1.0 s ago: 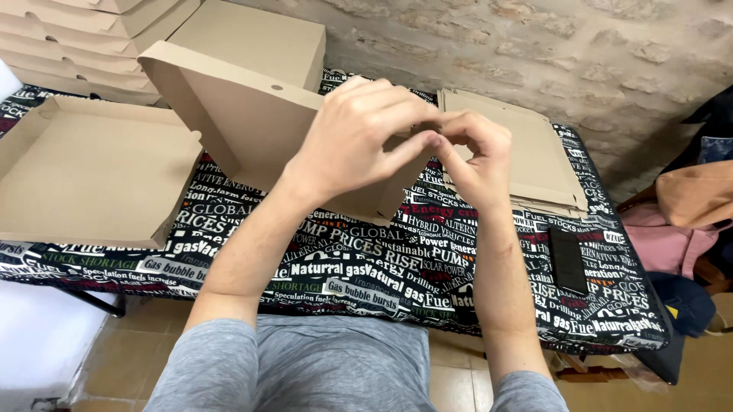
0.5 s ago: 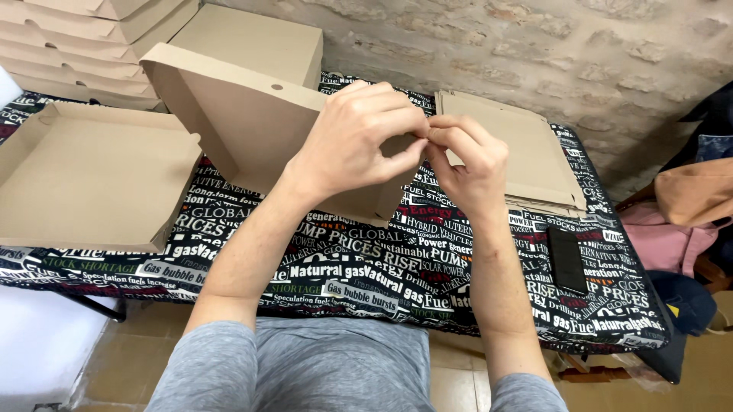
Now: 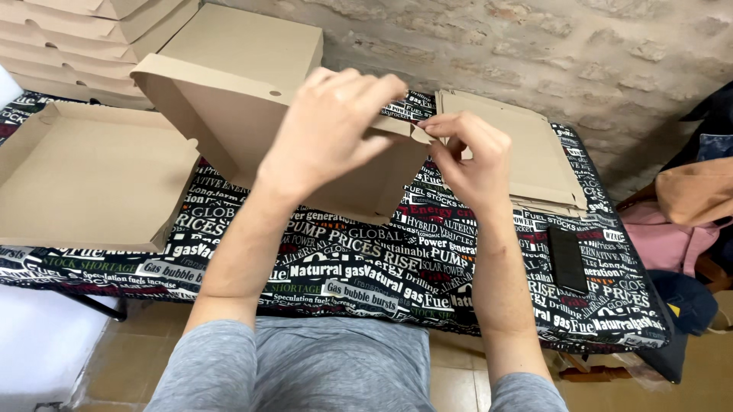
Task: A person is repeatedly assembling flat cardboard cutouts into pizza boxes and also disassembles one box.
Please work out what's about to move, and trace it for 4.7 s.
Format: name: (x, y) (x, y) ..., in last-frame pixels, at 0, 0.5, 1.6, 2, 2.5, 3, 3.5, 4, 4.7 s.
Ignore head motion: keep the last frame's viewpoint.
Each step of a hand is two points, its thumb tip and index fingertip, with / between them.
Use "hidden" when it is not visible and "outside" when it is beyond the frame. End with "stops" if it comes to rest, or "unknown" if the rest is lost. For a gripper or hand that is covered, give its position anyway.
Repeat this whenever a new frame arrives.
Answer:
folded cardboard pizza box tray: (286, 143) (326, 135) (126, 175) stops
left hand: (391, 133)/(397, 97) (231, 102)/(263, 80) (364, 126)/(365, 100) (364, 131)/(367, 104) (391, 153)/(396, 135) (419, 195)/(418, 178) stops
right hand: (436, 138)/(432, 142) (440, 123)/(459, 102) (496, 180)/(507, 163) (480, 186)/(492, 167) (480, 178)/(485, 166) (467, 173)/(481, 165) (476, 165)/(478, 165) (467, 167)/(468, 164) (453, 173)/(450, 158)

